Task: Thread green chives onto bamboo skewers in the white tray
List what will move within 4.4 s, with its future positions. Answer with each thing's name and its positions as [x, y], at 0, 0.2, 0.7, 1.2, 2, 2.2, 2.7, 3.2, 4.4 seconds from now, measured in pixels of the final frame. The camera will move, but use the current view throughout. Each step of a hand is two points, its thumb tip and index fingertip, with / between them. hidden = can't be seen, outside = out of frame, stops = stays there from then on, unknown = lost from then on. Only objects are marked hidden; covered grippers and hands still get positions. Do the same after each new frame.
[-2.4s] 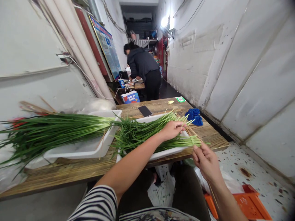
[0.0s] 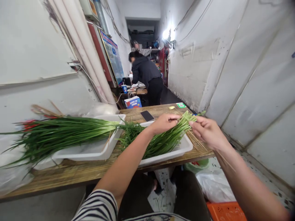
bamboo skewer threaded with green chives: [177, 130] [171, 119] [164, 93] [166, 85] [158, 66] [142, 45] [177, 139] [184, 141] [190, 141]
single green chive stalk: hidden hidden hidden hidden hidden hidden hidden [174, 128] [185, 127]
left hand: [177, 122]/[184, 121] [167, 116]/[171, 116] [155, 132]/[155, 134] [152, 132]/[156, 134] [137, 122]/[138, 116] [127, 114]/[125, 100] [127, 146]/[134, 131] [175, 129]/[174, 131] [191, 125]/[190, 124]
right hand: [188, 122]/[189, 125] [179, 106]/[185, 111] [170, 65]/[181, 68] [182, 44]/[189, 44] [161, 27]/[168, 26] [154, 0]/outside [196, 133]/[200, 145] [200, 140]/[203, 152] [201, 141]/[204, 150]

